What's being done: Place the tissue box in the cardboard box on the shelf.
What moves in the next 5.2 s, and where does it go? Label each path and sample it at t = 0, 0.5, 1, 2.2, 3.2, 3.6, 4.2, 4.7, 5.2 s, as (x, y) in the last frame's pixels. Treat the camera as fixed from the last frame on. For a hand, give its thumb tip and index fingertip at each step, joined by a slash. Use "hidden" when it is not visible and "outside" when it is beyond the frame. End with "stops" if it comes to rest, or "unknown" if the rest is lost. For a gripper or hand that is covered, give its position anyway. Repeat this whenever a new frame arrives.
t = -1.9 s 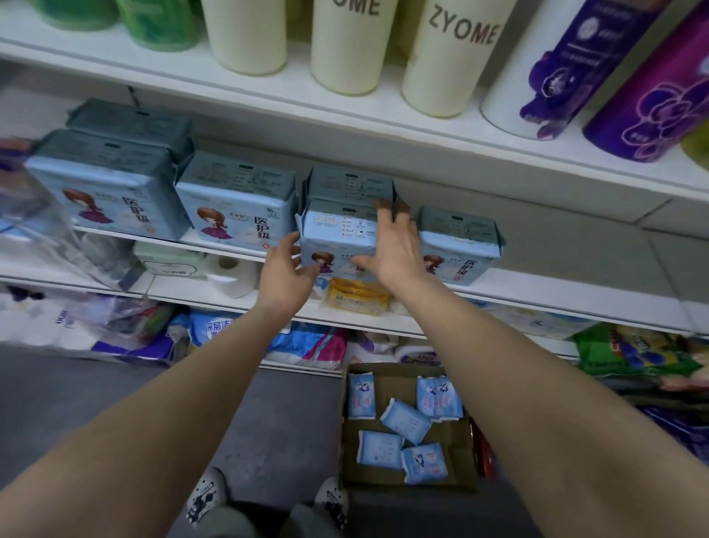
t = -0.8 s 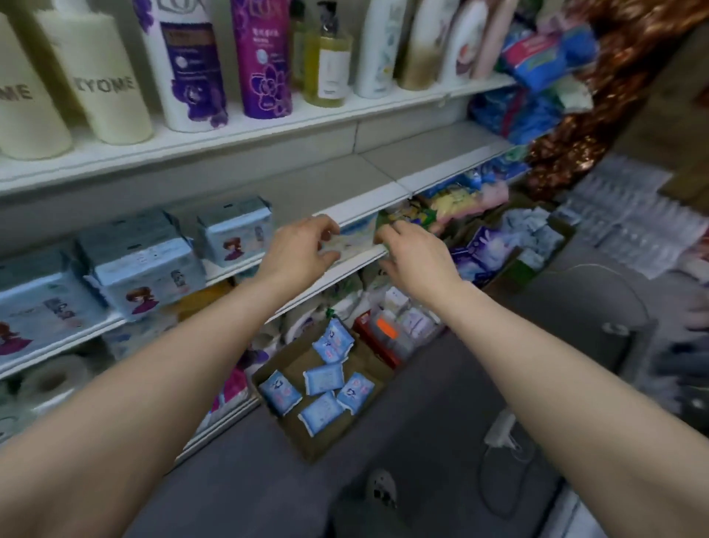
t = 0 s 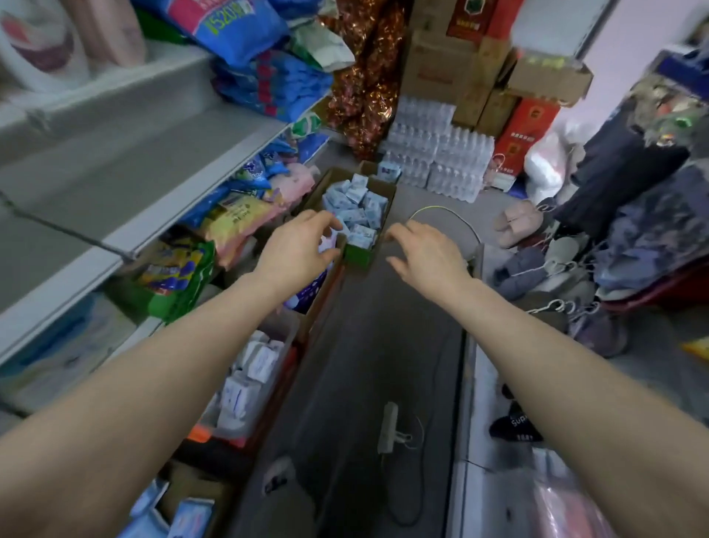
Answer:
light blue tissue pack with cartoon girl: hidden hidden hidden (403, 125) (378, 194) (379, 193) (376, 187) (371, 183) (371, 178)
light blue tissue pack with cartoon girl: hidden hidden hidden hidden (368, 184) (371, 184) (375, 178) (376, 183) (383, 182)
left hand: (335, 252)/(335, 229) (397, 153)/(399, 140) (437, 122)/(438, 113) (401, 118)/(394, 116) (379, 189)/(367, 188) (381, 190)/(372, 188) (377, 181)/(365, 182) (373, 173)/(361, 184) (368, 171)/(368, 177)
right hand: (388, 258)/(390, 236) (430, 164)/(433, 153) (463, 127)/(464, 121) (415, 119)/(409, 115) (367, 183)/(366, 188) (373, 188)/(370, 191) (377, 168)/(374, 168) (375, 187)/(372, 189) (373, 178)/(372, 186)

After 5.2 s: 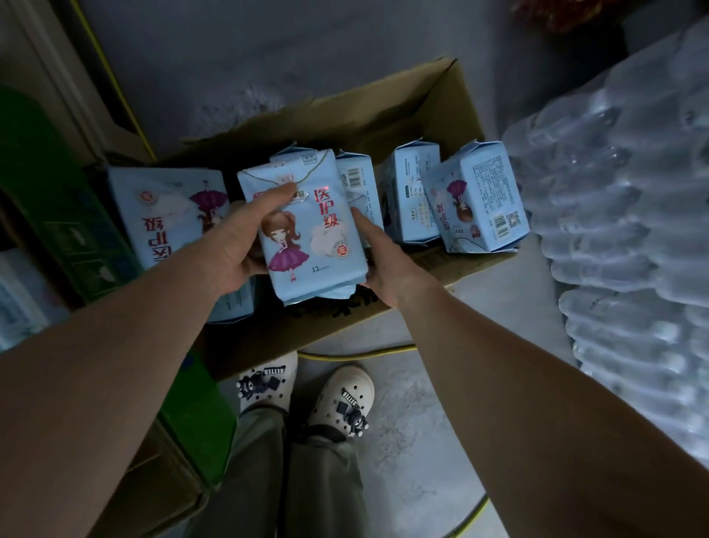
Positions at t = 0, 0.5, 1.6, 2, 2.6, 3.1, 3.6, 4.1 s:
light blue tissue pack with cartoon girl: (304, 225) (291, 208) (279, 226) (238, 218) hidden hidden hidden hidden
light blue tissue pack with cartoon girl: (338, 283) (388, 203) (352, 247) (436, 282) hidden hidden hidden hidden
left hand: (302, 190)/(304, 206) (296, 179)/(258, 170) (305, 247)/(270, 205) (277, 257)/(213, 185) unknown
right hand: (342, 213)/(337, 224) (393, 192)/(432, 179) (371, 192)/(361, 231) (466, 199)/(414, 239) unknown

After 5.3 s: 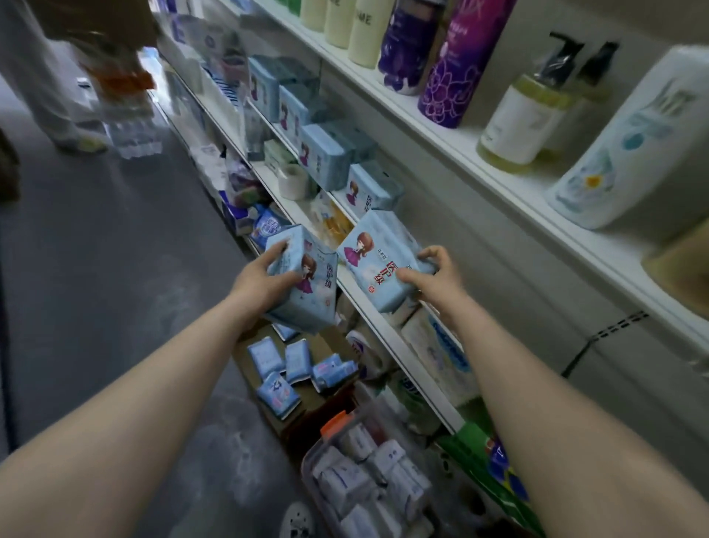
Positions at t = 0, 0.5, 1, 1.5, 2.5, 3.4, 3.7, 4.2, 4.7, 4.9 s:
light blue tissue pack with cartoon girl: (304, 277) (274, 215) (264, 185) (280, 183) (247, 110) (272, 123) (282, 124) (295, 122) (302, 121) (304, 120)
light blue tissue pack with cartoon girl: (384, 260) (350, 201) (357, 193) (355, 182) (352, 167) stops
left hand: (305, 271)/(286, 238) (274, 213)/(270, 190) (269, 192)/(270, 172) (279, 187)/(276, 177) (261, 112)/(276, 133) (277, 149)/(278, 139) (284, 153)/(286, 144) (295, 154)/(299, 143) (301, 154)/(307, 143) (299, 154)/(309, 142)
right hand: (392, 272)/(416, 260) (353, 217)/(366, 201) (359, 202)/(373, 188) (364, 181)/(377, 171) (283, 112)/(301, 131) (284, 156)/(328, 157) (298, 162)/(326, 161) (319, 160)/(331, 165) (326, 164)/(339, 162) (327, 163)/(345, 160)

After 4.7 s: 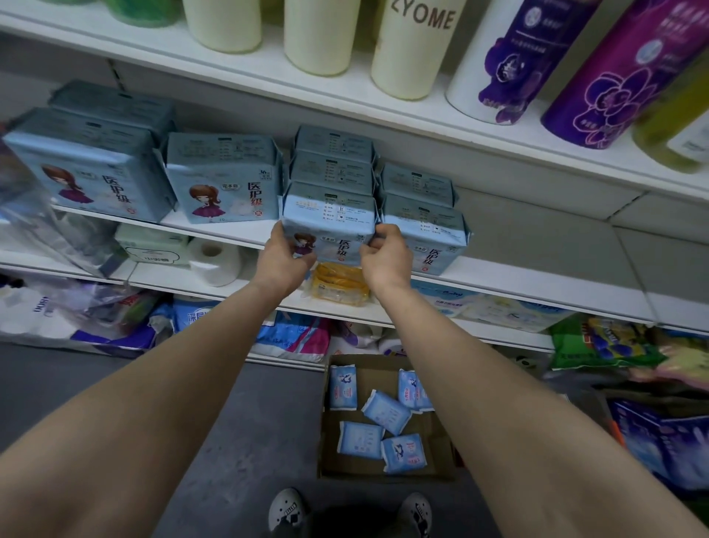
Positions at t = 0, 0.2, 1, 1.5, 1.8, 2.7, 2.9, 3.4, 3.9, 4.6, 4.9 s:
left hand: (314, 254)/(295, 230) (310, 256)/(292, 225) (554, 291)/(550, 265) outside outside outside outside outside outside outside outside
right hand: (366, 246)/(372, 230) (367, 244)/(373, 221) (598, 294)/(593, 272) outside outside outside outside outside outside outside outside

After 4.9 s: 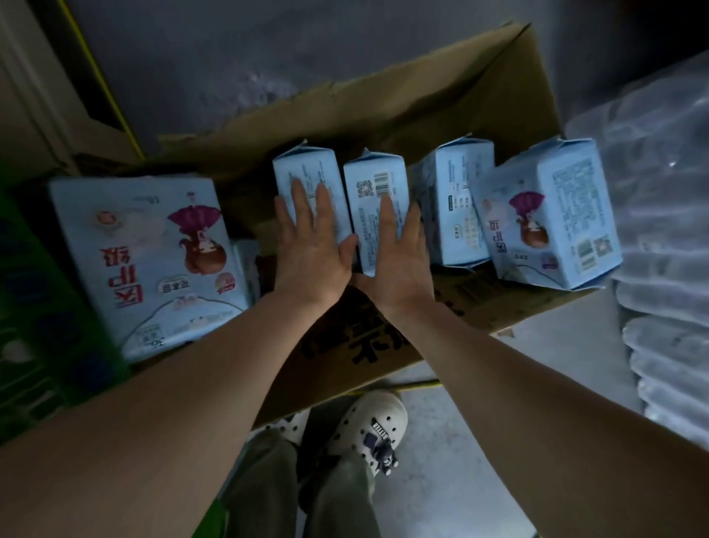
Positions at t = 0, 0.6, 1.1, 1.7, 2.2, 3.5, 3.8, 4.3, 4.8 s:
light blue tissue pack with cartoon girl: (378, 209) (387, 220) (695, 314) hidden hidden hidden hidden hidden hidden
light blue tissue pack with cartoon girl: (312, 197) (306, 212) (265, 333) hidden hidden hidden hidden hidden hidden
left hand: (351, 232)/(312, 185) (336, 237)/(305, 172) (288, 320)/(201, 94) unknown
right hand: (348, 270)/(391, 193) (367, 260)/(400, 191) outside unknown

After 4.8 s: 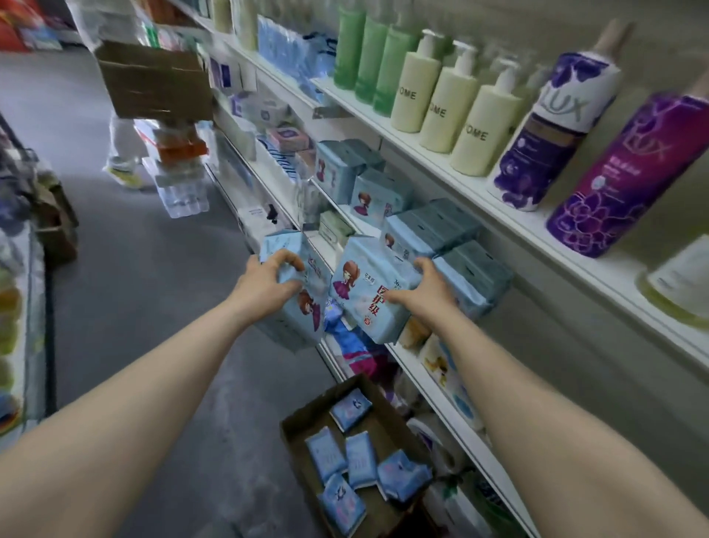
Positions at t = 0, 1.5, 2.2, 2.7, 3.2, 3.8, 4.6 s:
light blue tissue pack with cartoon girl: (374, 287) (349, 170) (340, 146) stops
light blue tissue pack with cartoon girl: (295, 288) (302, 176) (301, 178) (335, 180) (349, 180) (365, 174) (342, 159)
left hand: (301, 282)/(304, 271) (306, 183)/(311, 163) (299, 192)/(328, 173) (326, 193)/(327, 187) (338, 196)/(345, 187) (354, 195)/(364, 185) (348, 203)/(368, 192)
right hand: (382, 294)/(409, 262) (373, 197)/(386, 182) (310, 210)/(343, 193) (342, 205)/(377, 197) (362, 209)/(376, 196) (378, 211)/(398, 193) (366, 229)/(380, 211)

